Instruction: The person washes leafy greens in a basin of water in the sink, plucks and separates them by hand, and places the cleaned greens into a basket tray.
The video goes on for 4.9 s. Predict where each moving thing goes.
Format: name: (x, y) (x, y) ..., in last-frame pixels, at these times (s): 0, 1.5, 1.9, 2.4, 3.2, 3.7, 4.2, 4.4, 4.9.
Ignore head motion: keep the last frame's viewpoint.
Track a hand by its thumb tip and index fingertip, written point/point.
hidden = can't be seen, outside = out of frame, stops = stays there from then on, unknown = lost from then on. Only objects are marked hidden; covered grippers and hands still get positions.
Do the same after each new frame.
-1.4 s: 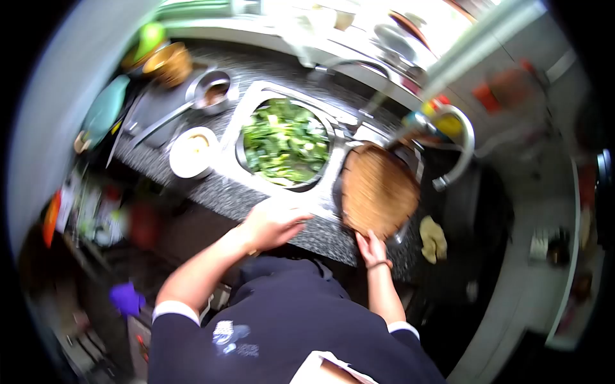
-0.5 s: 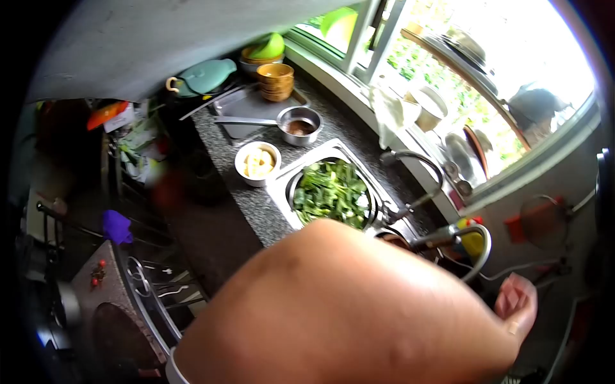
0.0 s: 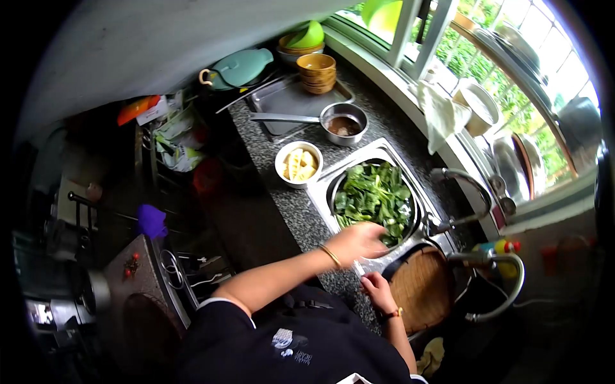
small bunch of green leaves: hidden (388, 203) (387, 210) (384, 208) (380, 215) (382, 216) (379, 214) (377, 215) (386, 214)
left hand: (376, 247)/(378, 240) (388, 203)/(386, 202) (378, 212)/(382, 206) (385, 209)/(383, 203) (379, 205)/(374, 209) (377, 209)/(373, 209) (379, 211)/(376, 208) (380, 210)/(375, 207) (384, 206)/(381, 205)
right hand: (362, 280)/(362, 282) (386, 207)/(391, 205) (396, 206)/(396, 204) (390, 202)/(391, 203) (386, 211)/(388, 210) (387, 210)/(390, 207) (386, 211)/(386, 213) (385, 212)/(387, 213) (383, 208)/(386, 202)

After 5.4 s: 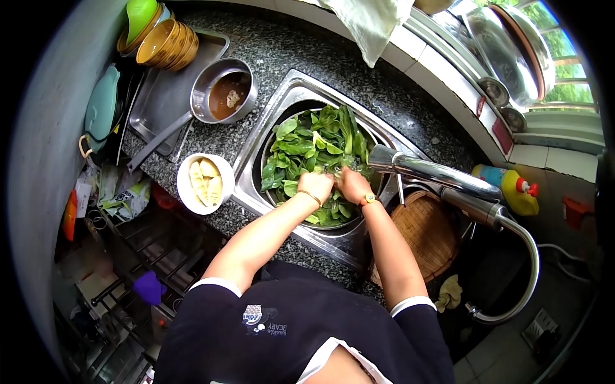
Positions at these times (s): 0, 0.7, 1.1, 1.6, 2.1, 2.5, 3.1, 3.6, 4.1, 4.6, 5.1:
small bunch of green leaves: (337, 187) (345, 192) (340, 190) (343, 186) (338, 186) (341, 181) (344, 175) (352, 194) (351, 193) (358, 186) (346, 187)
leafy green sprig with pale stalk: hidden hidden hidden (317, 178) (316, 180) (321, 173) (314, 177) (304, 181) (300, 183) (304, 184) (302, 191)
left hand: (327, 180)/(324, 184) (336, 190)/(332, 178) (323, 181)/(320, 178) (319, 176)/(318, 171) (318, 177)/(318, 173) (321, 168)/(326, 163) (308, 165)/(308, 158) (297, 164)/(298, 157) (294, 168)/(294, 162) (298, 170)/(298, 162) (298, 178)/(299, 169)
right hand: (342, 177)/(350, 171) (342, 181)/(342, 175) (344, 174)/(348, 173) (337, 180)/(336, 175) (335, 172)/(340, 177) (339, 183)/(340, 168) (338, 183)/(333, 175) (372, 175)/(367, 170) (365, 176)/(365, 171) (375, 171)/(377, 168) (348, 187)/(351, 183)

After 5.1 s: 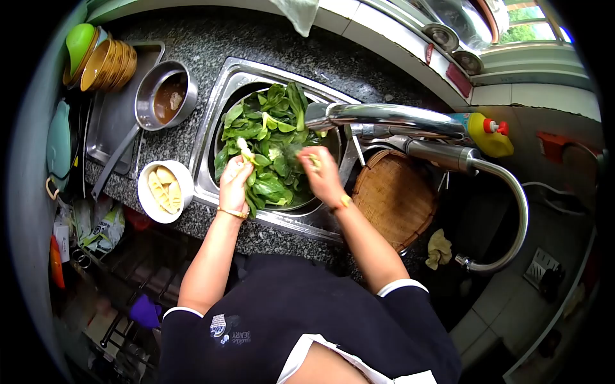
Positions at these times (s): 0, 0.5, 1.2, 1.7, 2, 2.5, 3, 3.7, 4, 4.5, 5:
small bunch of green leaves: (303, 161) (387, 205) stops
leafy green sprig with pale stalk: (258, 175) (300, 182) (292, 177) (303, 195) (309, 202) (303, 219) (275, 212) (296, 171) (296, 169) (303, 163) (301, 157)
left hand: (250, 162)/(250, 153) (304, 180)/(299, 174) (301, 163)/(296, 161) (309, 168)/(309, 167) (318, 175)/(318, 174) (319, 201)/(315, 188) (279, 190)/(276, 178) (290, 154)/(286, 141) (293, 155)/(291, 152) (297, 144)/(301, 138) (291, 159)/(294, 149)
right hand: (304, 160)/(306, 156) (317, 172)/(322, 156) (300, 166)/(299, 152) (319, 168)/(323, 161) (327, 175)/(331, 171) (314, 165)/(310, 157) (298, 152)/(302, 146) (291, 161)/(291, 150) (304, 154)/(306, 157) (304, 146)/(306, 143) (302, 143)/(304, 139)

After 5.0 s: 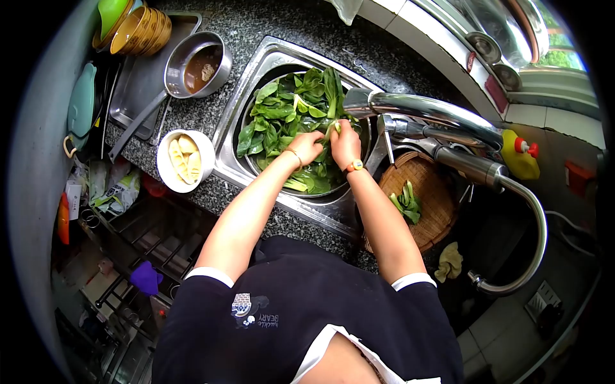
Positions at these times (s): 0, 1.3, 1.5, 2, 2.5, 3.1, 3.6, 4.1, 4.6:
leafy green sprig with pale stalk: (329, 146) (402, 198) stops
left hand: (319, 146)/(323, 136) (330, 168)/(329, 148) (335, 158)/(329, 147) (323, 146)/(326, 139) (318, 146)/(322, 136) (317, 142)/(315, 142) (316, 139)/(316, 144) (316, 140)/(319, 142) (313, 143)/(317, 139)
right hand: (332, 131)/(335, 128) (345, 165)/(339, 155) (337, 154)/(338, 143) (329, 151)/(325, 146) (331, 139)/(332, 136) (325, 148)/(325, 143) (325, 136)/(329, 143) (330, 137)/(325, 138) (333, 142)/(334, 132)

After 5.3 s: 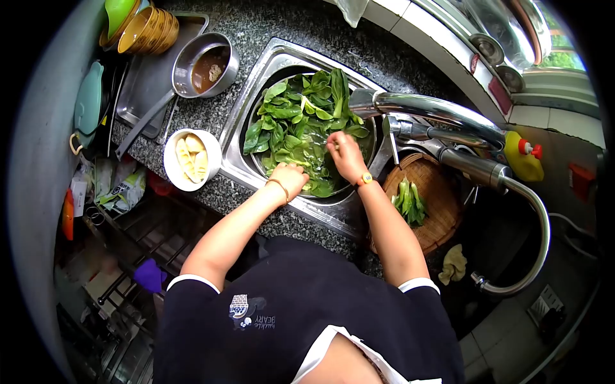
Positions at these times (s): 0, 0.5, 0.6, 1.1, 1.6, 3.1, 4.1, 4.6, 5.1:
leafy green sprig: (332, 156) (417, 206) (411, 201) stops
broad-leaved bok choy sprig: (302, 182) (323, 175) (329, 172) (326, 160) (328, 158) (328, 155) (335, 152) (330, 157) (325, 159)
left hand: (299, 183)/(300, 181) (326, 155)/(334, 150) (330, 149)/(336, 145) (320, 145)/(315, 144) (330, 150)/(329, 143) (323, 145)/(324, 137) (322, 144)/(322, 138) (324, 146)/(323, 136) (319, 142)/(313, 141)
right hand: (332, 148)/(333, 143) (382, 184)/(398, 170) (348, 172)/(361, 158) (332, 150)/(332, 147) (333, 146)/(331, 146) (337, 144)/(334, 138) (349, 137)/(345, 131) (325, 155)/(325, 151) (331, 152)/(336, 144)

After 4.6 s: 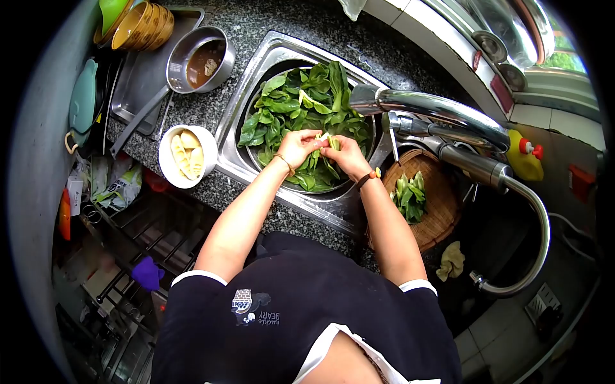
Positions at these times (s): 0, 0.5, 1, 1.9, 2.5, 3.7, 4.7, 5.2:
broad-leaved bok choy sprig: (328, 153) (322, 154) (330, 153) (325, 152) (333, 154) (314, 145) (407, 190) (419, 195)
narrow green leaf with stem: hidden hidden hidden hidden hidden (293, 153) (331, 155) (319, 147)
left hand: (322, 142)/(321, 131) (316, 137)/(311, 136) (316, 132)/(318, 129) (318, 134)/(317, 130) (317, 131)/(321, 128) (291, 153)/(288, 147) (321, 157)/(321, 149) (312, 144)/(313, 141)
right hand: (322, 150)/(322, 147) (329, 147)/(334, 139) (332, 136)/(329, 134) (331, 140)/(335, 142) (339, 129)/(337, 130) (321, 143)/(320, 140) (402, 191)/(422, 178) (328, 146)/(327, 144)

